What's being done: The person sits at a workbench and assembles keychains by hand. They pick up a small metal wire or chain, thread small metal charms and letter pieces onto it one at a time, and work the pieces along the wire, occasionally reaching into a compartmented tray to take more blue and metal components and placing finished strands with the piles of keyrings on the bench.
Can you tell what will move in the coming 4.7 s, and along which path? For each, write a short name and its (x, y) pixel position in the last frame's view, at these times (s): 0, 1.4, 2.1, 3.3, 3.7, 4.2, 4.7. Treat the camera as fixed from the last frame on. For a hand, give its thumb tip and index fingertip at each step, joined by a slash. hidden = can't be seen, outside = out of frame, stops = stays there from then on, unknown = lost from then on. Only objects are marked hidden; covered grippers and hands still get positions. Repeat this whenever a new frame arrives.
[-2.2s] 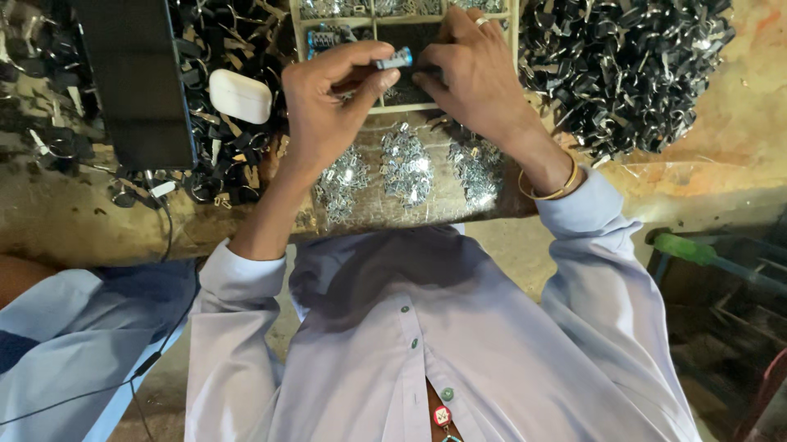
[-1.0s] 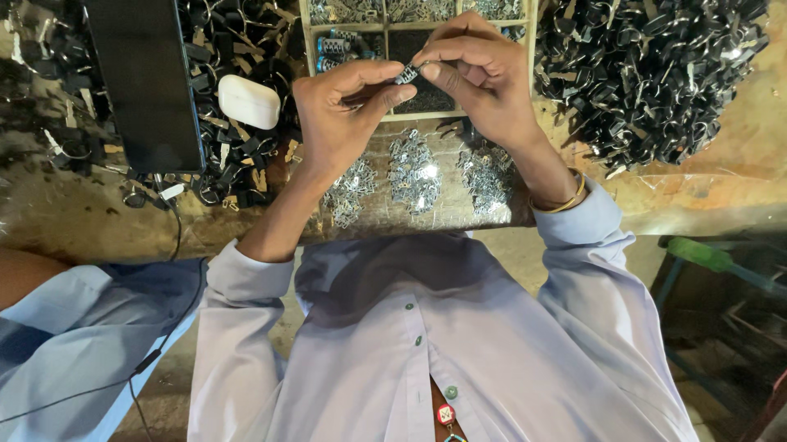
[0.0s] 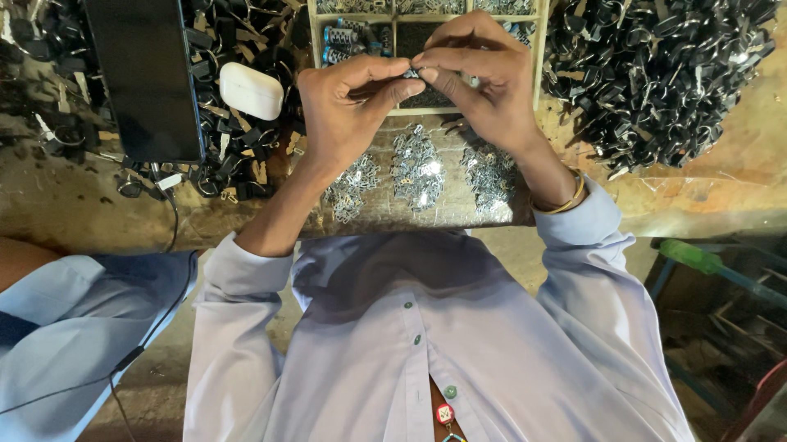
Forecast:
right hand: (425, 69)/(421, 57) (431, 88)/(432, 76) (435, 74)/(427, 61) (445, 60)/(444, 47) (456, 56)/(458, 51) (429, 68)/(429, 57) (425, 73)/(428, 61)

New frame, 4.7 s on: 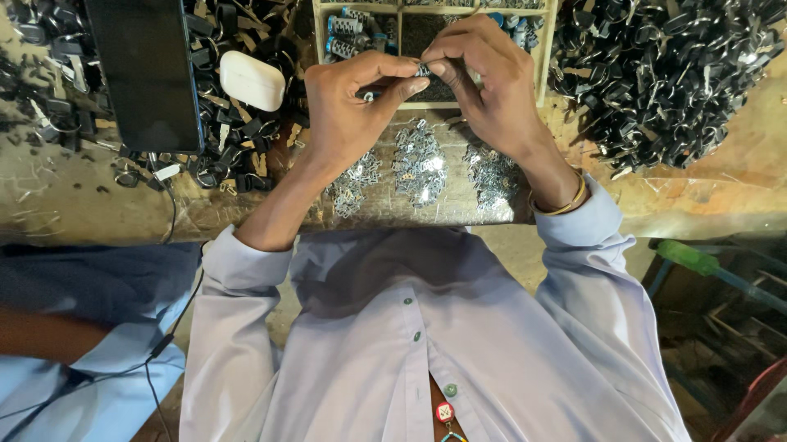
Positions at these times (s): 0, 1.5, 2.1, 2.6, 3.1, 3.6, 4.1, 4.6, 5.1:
grey lock cylinder with blue end: (422, 71) (391, 113) (392, 222) (407, 222) (407, 223) (397, 223) (391, 223) (393, 220) (379, 221)
left hand: (421, 80)/(412, 65) (377, 131)/(367, 117) (384, 231)/(377, 217) (398, 233)/(394, 221) (396, 234)/(394, 224) (385, 235)/(384, 223) (385, 235)/(381, 222) (388, 234)/(382, 219) (374, 233)/(367, 222)
right hand: (431, 65)/(435, 53) (455, 193)/(475, 174) (449, 245)/(444, 238) (425, 231)/(428, 218) (419, 232)/(426, 221) (417, 235)/(424, 218) (423, 237)/(426, 233) (407, 230)/(416, 218) (393, 232)/(390, 216)

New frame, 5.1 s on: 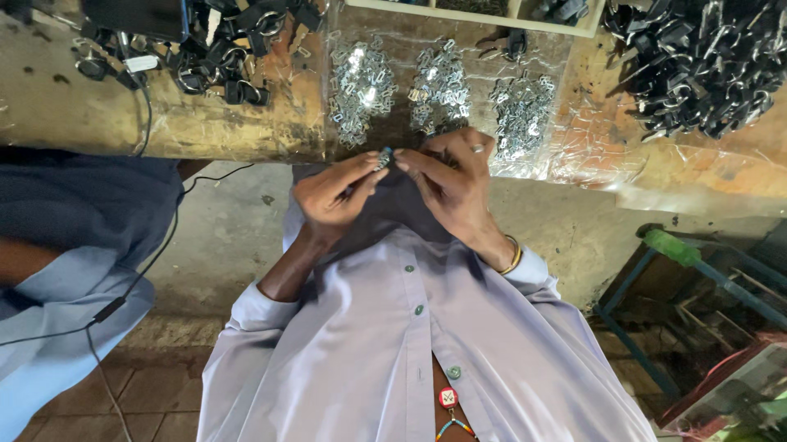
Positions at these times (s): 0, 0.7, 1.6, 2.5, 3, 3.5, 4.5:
grey lock cylinder with blue end: (384, 158) (377, 161) (364, 159) (364, 159) (402, 161) (390, 165) (408, 166)
left hand: (377, 172)/(371, 157) (374, 177)/(365, 160) (360, 170)/(353, 157) (362, 173)/(352, 159) (395, 175)/(390, 160) (383, 178)/(378, 164) (396, 177)/(399, 168)
right hand: (398, 172)/(397, 152) (406, 175)/(405, 164) (387, 167)/(382, 149) (398, 184)/(398, 170) (418, 172)/(421, 162) (409, 177)/(422, 159) (413, 182)/(422, 172)

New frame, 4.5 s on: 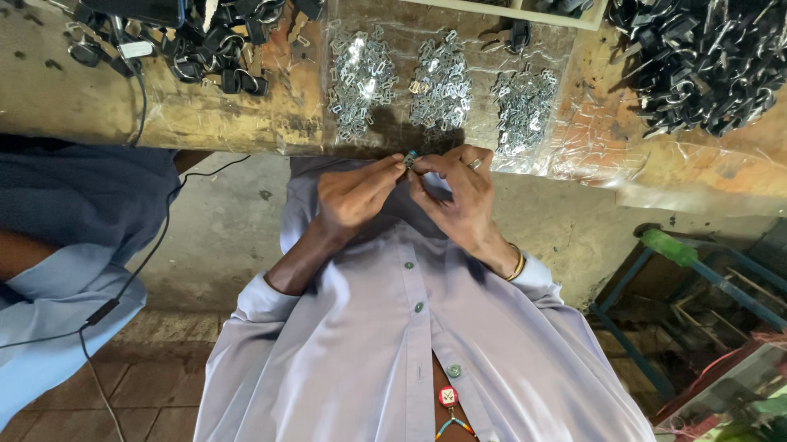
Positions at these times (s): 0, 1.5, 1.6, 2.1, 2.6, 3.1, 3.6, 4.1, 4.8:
grey lock cylinder with blue end: (408, 161) (405, 157) (403, 159) (405, 181) (398, 169) (406, 177) (409, 174) (413, 169) (402, 162)
left hand: (396, 172)/(398, 162) (389, 171)/(392, 160) (391, 172)/(391, 162) (400, 186)/(390, 178) (391, 178)/(366, 174) (401, 184)/(365, 182) (403, 181)/(376, 175) (407, 173)/(376, 172) (398, 168)/(356, 170)
right hand: (413, 178)/(422, 167) (406, 174)/(422, 162) (408, 180)/(418, 160) (413, 196)/(412, 172) (414, 187)/(409, 160) (422, 190)/(416, 167) (419, 184)/(420, 164) (419, 181)/(420, 159) (510, 58)/(534, 45)

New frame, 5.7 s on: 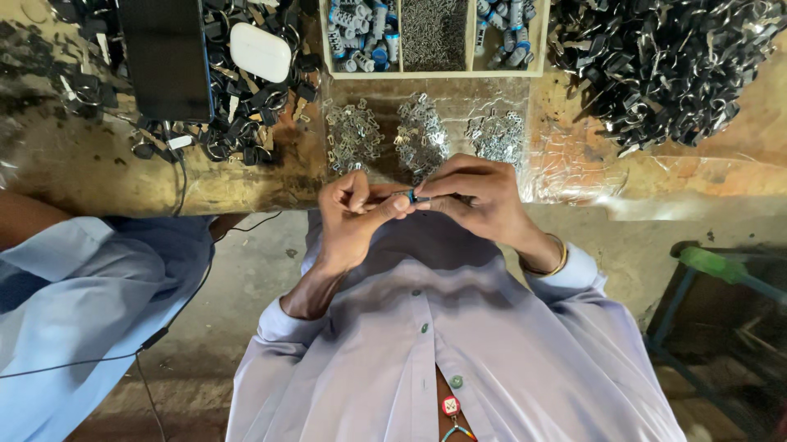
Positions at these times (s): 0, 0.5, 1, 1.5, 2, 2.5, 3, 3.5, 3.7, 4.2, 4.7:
black-headed key: hidden hidden hidden hidden (521, 103) (485, 99) (481, 91) stops
grey lock cylinder with blue end: hidden hidden hidden hidden hidden hidden hidden (468, 44) (455, 49) (361, 53) (376, 10)
left hand: (398, 201)/(361, 206) (400, 214)/(373, 208) (396, 195)/(377, 186) (434, 68)/(430, 50) (455, 33)/(471, 25) (472, 17)/(479, 10) (480, 29)/(473, 31) (471, 55)/(459, 39) (449, 63)/(442, 47) (361, 65)/(352, 32) (380, 26)/outside

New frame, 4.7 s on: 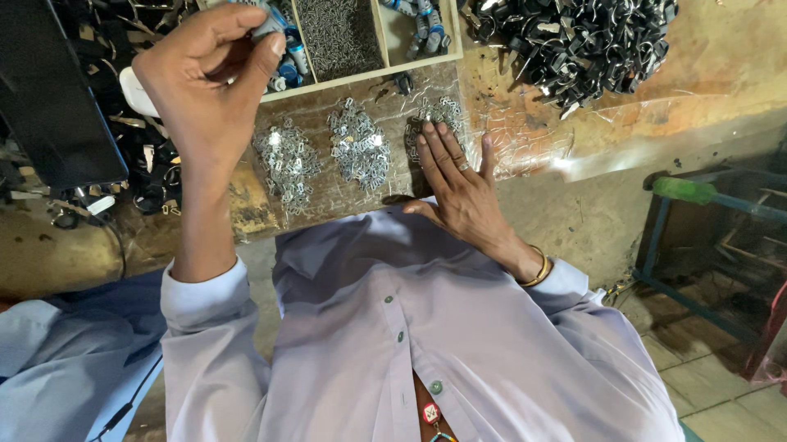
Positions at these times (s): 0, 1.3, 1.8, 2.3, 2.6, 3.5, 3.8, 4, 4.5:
grey lock cylinder with blue end: (266, 26) (319, 18) (320, 17) (318, 25) (319, 28) (324, 34) (321, 34) (320, 34) (319, 17)
left hand: (276, 41)/(258, 11) (315, 40)/(305, 11) (311, 37)/(304, 9) (319, 41)/(305, 8) (321, 46)/(307, 17) (325, 47)/(311, 25) (325, 46)/(311, 26) (324, 45)/(309, 28) (316, 36)/(302, 11)
right hand: (402, 207)/(426, 138) (355, 20)/(358, 5) (346, 28)/(348, 13) (338, 17)/outside (332, 19)/(323, 5) (333, 27)/(322, 20) (332, 33)/(319, 22) (329, 36)/(315, 22) (353, 26)/(357, 16)

